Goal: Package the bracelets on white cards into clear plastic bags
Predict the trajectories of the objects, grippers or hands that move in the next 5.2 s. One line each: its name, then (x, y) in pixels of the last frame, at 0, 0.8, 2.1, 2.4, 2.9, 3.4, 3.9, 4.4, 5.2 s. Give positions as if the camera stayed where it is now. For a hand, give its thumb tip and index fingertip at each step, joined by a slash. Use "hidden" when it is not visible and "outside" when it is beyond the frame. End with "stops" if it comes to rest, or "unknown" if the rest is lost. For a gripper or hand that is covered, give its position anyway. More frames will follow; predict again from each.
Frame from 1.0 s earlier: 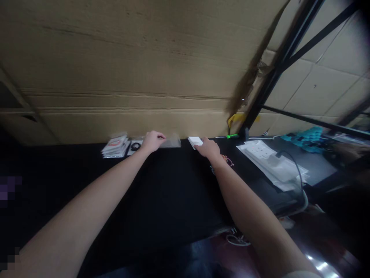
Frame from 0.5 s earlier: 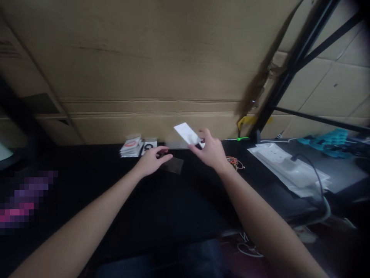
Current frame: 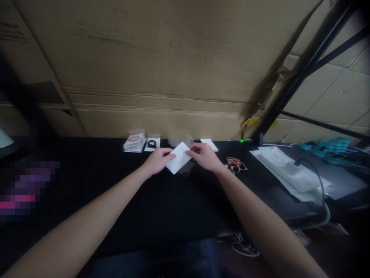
white card: (179, 158) (199, 161) (189, 160) (185, 158) (178, 161) (173, 160) (170, 164) (170, 168) (172, 168)
clear plastic bag: (184, 168) (182, 165) (178, 165) (173, 167) (164, 175) (166, 170) (167, 169) (170, 168) (173, 166)
left hand: (176, 156)/(179, 157) (171, 168)/(178, 163) (175, 169)/(180, 162) (173, 158)/(176, 152) (173, 156)/(173, 157) (171, 152)/(171, 152) (171, 152)/(171, 152) (174, 156)/(175, 158) (177, 159)/(177, 151)
right hand: (188, 152)/(188, 154) (207, 155)/(208, 158) (197, 158)/(202, 163) (193, 154)/(197, 160) (186, 157)/(192, 163) (187, 156)/(188, 161) (183, 160)/(186, 164) (184, 163)/(187, 167) (181, 162)/(184, 167)

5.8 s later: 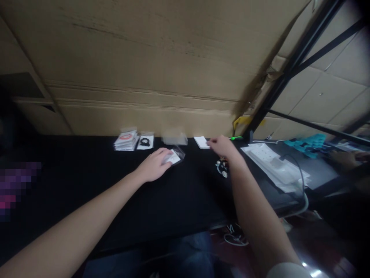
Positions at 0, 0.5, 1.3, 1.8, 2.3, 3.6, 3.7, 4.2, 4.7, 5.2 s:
white card: (172, 158) (171, 158) (164, 152) (164, 153) (164, 154) (171, 168) stops
clear plastic bag: (174, 157) (173, 156) (166, 151) (167, 152) (166, 153) (171, 167) stops
red-orange bracelet: hidden (223, 155) (189, 165) (194, 169) (187, 169) (173, 165) (173, 163) (172, 163) (171, 164) (170, 167)
left hand: (171, 162)/(174, 154) (169, 161)/(173, 153) (164, 156)/(165, 148) (164, 156)/(166, 149) (164, 157)/(165, 149) (174, 164)/(177, 153) (175, 166)/(177, 153) (175, 159)/(176, 156) (174, 156)/(176, 156) (177, 160)/(178, 160)
right hand: (207, 144)/(208, 148) (221, 151)/(221, 153) (189, 172)/(184, 170) (192, 168)/(186, 165) (186, 168)/(184, 169) (170, 159)/(179, 153) (170, 156)/(177, 152) (173, 159)/(176, 151) (172, 163)/(176, 138) (169, 167)/(175, 140)

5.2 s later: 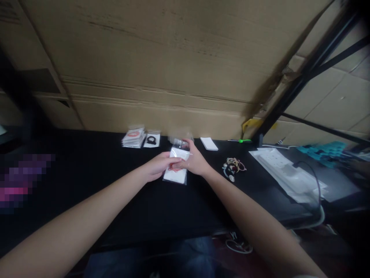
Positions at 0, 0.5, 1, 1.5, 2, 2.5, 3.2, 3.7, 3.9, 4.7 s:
white card: (176, 167) (176, 166) (173, 159) (177, 165) (175, 166) (177, 164) (177, 162) (179, 151) (165, 140) (152, 140)
clear plastic bag: (177, 164) (176, 162) (173, 159) (177, 165) (175, 166) (177, 164) (177, 162) (179, 151) (165, 140) (152, 139)
red-orange bracelet: (176, 166) (177, 165) (174, 159) (178, 163) (177, 166) (178, 164) (178, 162) (180, 151) (167, 140) (152, 140)
left hand: (184, 159)/(185, 159) (183, 158)/(183, 158) (178, 152)/(179, 150) (173, 149)/(177, 146) (174, 151)/(177, 149) (172, 150)/(175, 150) (176, 152)/(176, 156) (166, 142)/(167, 142) (181, 170)/(172, 175) (177, 143)/(178, 143)
right hand: (176, 167)/(182, 139) (178, 168)/(183, 134) (182, 150)/(179, 151) (186, 150)/(182, 149) (184, 152)/(182, 151) (189, 152)/(183, 154) (182, 156)/(186, 161) (184, 152)/(185, 156) (170, 141)/(171, 144) (206, 146)/(215, 142)

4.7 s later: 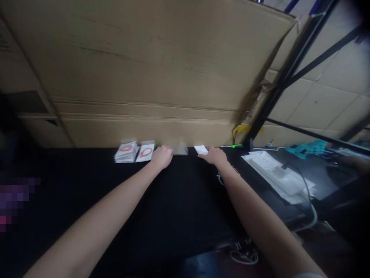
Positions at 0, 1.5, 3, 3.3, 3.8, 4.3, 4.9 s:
white card: (201, 150) (184, 162) (182, 166) (177, 164) (172, 167) (171, 171) (171, 171)
clear plastic bag: (178, 149) (170, 170) (171, 171) (171, 167) (171, 167) (174, 169) (176, 170)
left hand: (171, 154)/(172, 154) (169, 173)/(171, 167) (169, 178)/(178, 171) (174, 179)/(171, 157) (174, 177)/(173, 158) (176, 178)/(177, 160) (176, 180)/(176, 159)
right hand: (200, 155)/(209, 150) (192, 155)/(193, 159) (188, 162)/(194, 167) (183, 160)/(187, 164) (182, 162)/(182, 165) (179, 162)/(177, 170) (227, 165)/(225, 164)

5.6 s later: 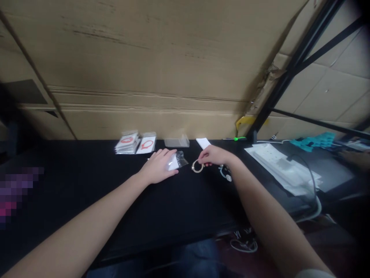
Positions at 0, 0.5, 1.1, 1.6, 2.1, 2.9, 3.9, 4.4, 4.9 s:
white card: (172, 163) (170, 162) (172, 164) (173, 165) (162, 147) (170, 169) (172, 160) (149, 145) (145, 144)
clear plastic bag: (176, 161) (174, 160) (175, 164) (175, 164) (165, 146) (170, 168) (172, 160) (149, 144) (145, 143)
beige bracelet with charm: (198, 166) (200, 171) (192, 165) (186, 164) (180, 167) (170, 172) (172, 162) (150, 147) (145, 145)
left hand: (177, 171)/(177, 151) (176, 171)/(175, 151) (177, 173)/(179, 151) (179, 173)/(181, 153) (173, 153)/(160, 134) (164, 151)/(169, 154) (168, 154)/(169, 156) (168, 182)/(166, 188) (171, 159)/(176, 154)
right hand: (202, 162)/(201, 163) (193, 174)/(194, 170) (188, 161)/(187, 157) (182, 156)/(181, 153) (183, 152)/(184, 148) (185, 155)/(180, 157) (179, 161)/(181, 166) (154, 144)/(159, 147) (195, 139)/(200, 141)

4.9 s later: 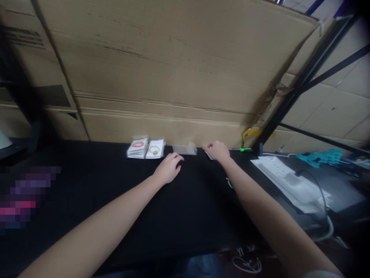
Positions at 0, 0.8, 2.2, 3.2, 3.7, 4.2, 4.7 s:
white card: (208, 152) (213, 150) (211, 165) (206, 166) (192, 165) (190, 166) (189, 165)
clear plastic bag: hidden (188, 148) (194, 171) (193, 170) (187, 167) (188, 167) (189, 165)
left hand: (180, 166)/(185, 161) (184, 143)/(184, 147) (186, 176)/(194, 168) (190, 175)/(194, 174) (192, 175)/(190, 155) stops
right hand: (204, 147)/(208, 150) (214, 154)/(221, 151) (216, 157)/(224, 162) (210, 159)/(217, 164) (196, 159)/(202, 166) (195, 163)/(199, 164) (198, 161)/(199, 163)

